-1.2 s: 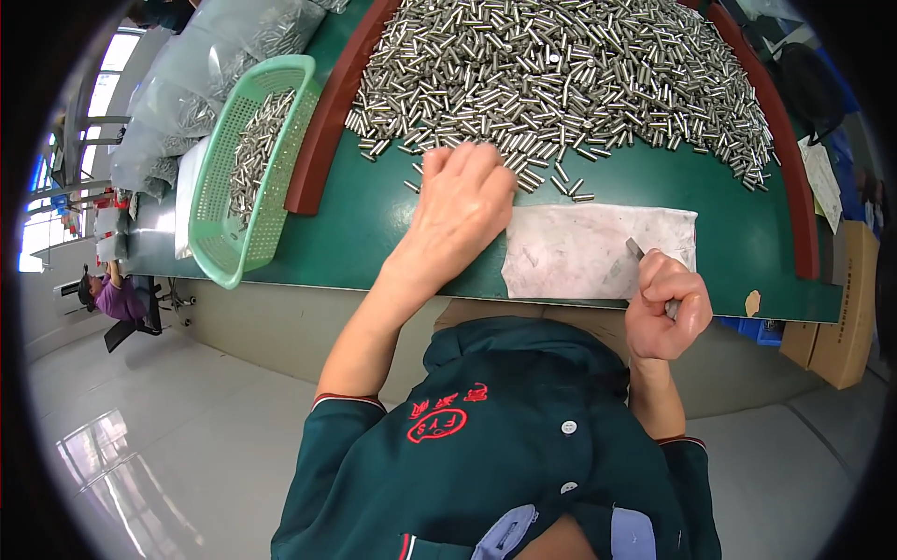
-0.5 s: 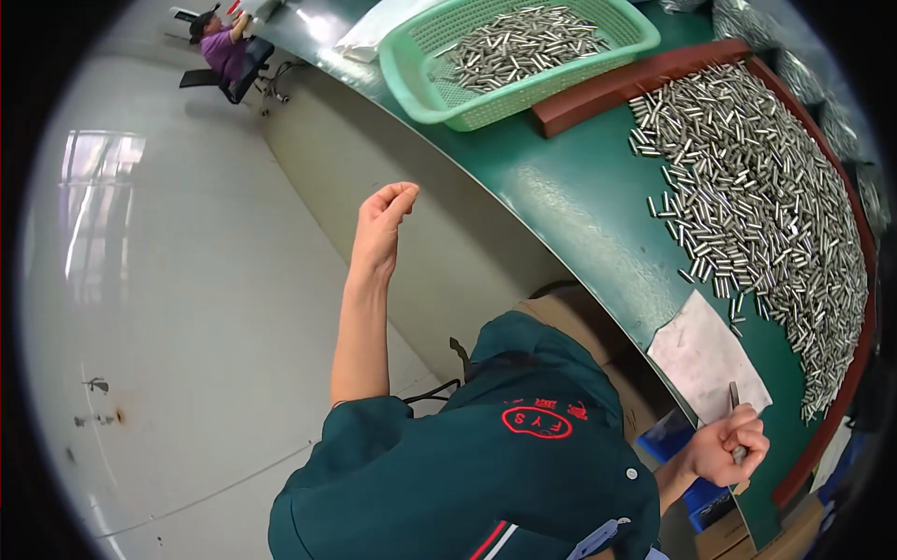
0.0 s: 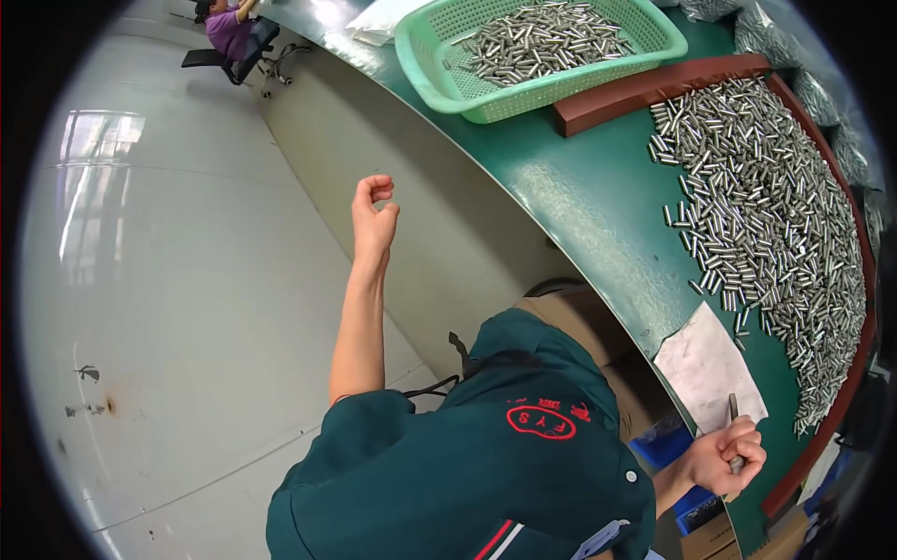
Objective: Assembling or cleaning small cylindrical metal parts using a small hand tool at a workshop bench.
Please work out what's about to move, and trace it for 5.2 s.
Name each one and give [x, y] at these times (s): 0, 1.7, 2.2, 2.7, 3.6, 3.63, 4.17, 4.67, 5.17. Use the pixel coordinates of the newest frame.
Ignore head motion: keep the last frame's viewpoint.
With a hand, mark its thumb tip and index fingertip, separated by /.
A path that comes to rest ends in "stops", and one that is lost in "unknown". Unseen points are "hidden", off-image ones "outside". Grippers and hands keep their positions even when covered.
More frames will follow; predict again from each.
small flat metal hand tool: [734, 431] [735, 422] [735, 424] [735, 424] [735, 426] [734, 427] [742, 426] [738, 399] [740, 397]
small steel pin: hidden hidden hidden [691, 279] [691, 269] [691, 270] [702, 355] stops
left hand: [394, 190]/[392, 192] [689, 265]/[695, 272] [694, 255]/[684, 264] [681, 277]/[690, 271] [689, 266]/[685, 273] [689, 267]/[685, 273] [695, 354]/[699, 349] [688, 350]/[692, 347] [688, 351]/[691, 348]
right hand: [754, 462]/[734, 453] [741, 450]/[725, 437] [741, 452]/[724, 438] [741, 451]/[725, 439] [742, 451]/[724, 440] [741, 451]/[724, 440] [774, 464]/[733, 438] [780, 414]/[737, 418] [782, 404]/[740, 414]

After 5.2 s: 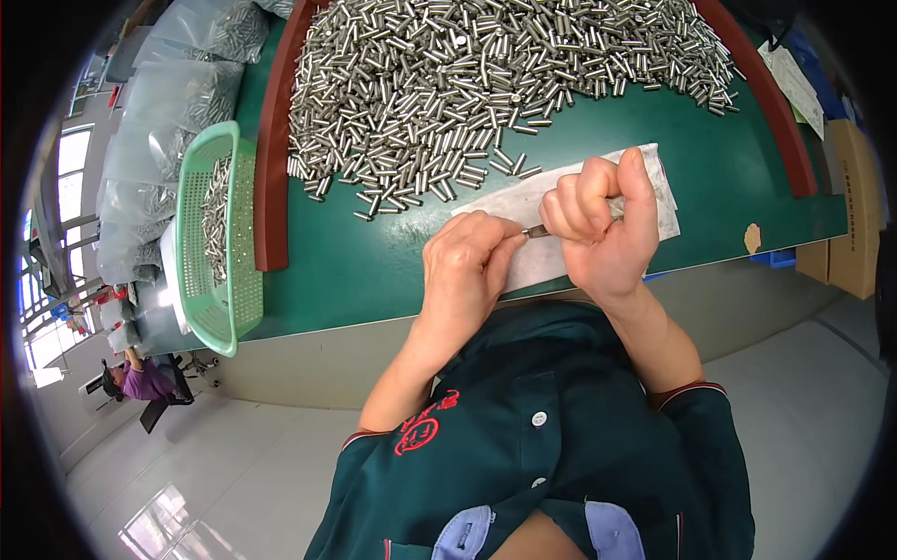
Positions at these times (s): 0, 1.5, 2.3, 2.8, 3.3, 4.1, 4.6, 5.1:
small flat metal hand tool: [575, 220] [568, 225] [563, 223] [566, 224] [558, 230] stops
small steel pin: hidden hidden [516, 233] [518, 235] [497, 231] [458, 224] hidden hidden
left hand: [511, 242]/[507, 238] [431, 206]/[431, 197] [509, 238]/[500, 236] [509, 238]/[501, 236] [505, 242]/[500, 242] [445, 221]/[455, 217] [416, 207]/[426, 220] [446, 193]/[436, 202]
right hand: [632, 148]/[604, 224] [614, 160]/[600, 226] [602, 160]/[592, 224] [601, 156]/[590, 223] [560, 197]/[562, 258] [589, 176]/[581, 238] [594, 172]/[585, 233] [598, 172]/[588, 235]

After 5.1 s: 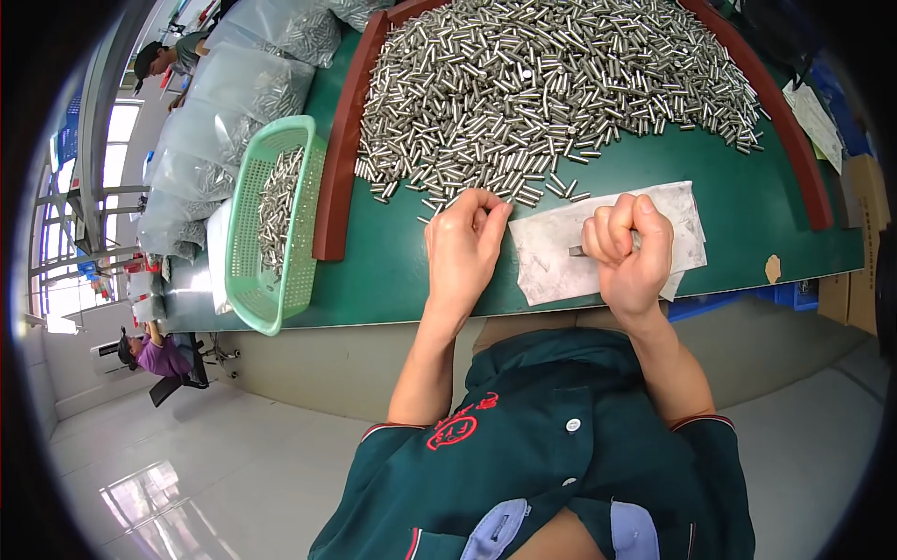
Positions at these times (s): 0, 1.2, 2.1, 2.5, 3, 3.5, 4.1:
small steel pin: hidden hidden [490, 216] [570, 257] stops
left hand: [503, 210]/[493, 217] [462, 212]/[486, 215] [490, 227]/[486, 222] [559, 261]/[554, 257] [554, 264]/[547, 259] stops

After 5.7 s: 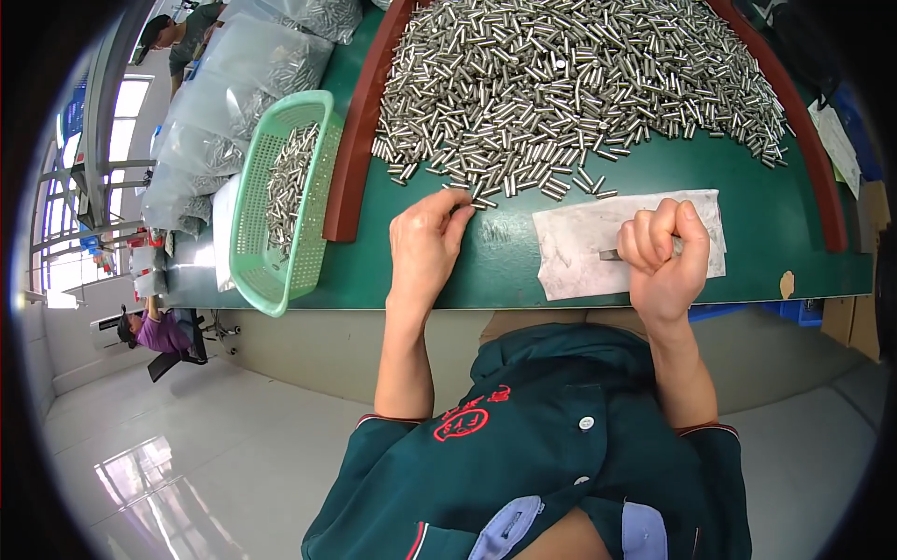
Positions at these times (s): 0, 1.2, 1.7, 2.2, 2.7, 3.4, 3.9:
small steel pin: [476, 206] [587, 254] [587, 255] [559, 238] [545, 225] hidden hidden
left hand: [466, 213]/[460, 203] [571, 260]/[569, 254] [573, 263]/[567, 261] [551, 242]/[550, 235] [533, 223]/[554, 215] [433, 211]/[424, 215] [458, 219]/[457, 218]
right hand: [680, 204]/[665, 256] [683, 204]/[665, 260] [658, 211]/[639, 266] [658, 216]/[648, 267] [663, 210]/[647, 265] unknown

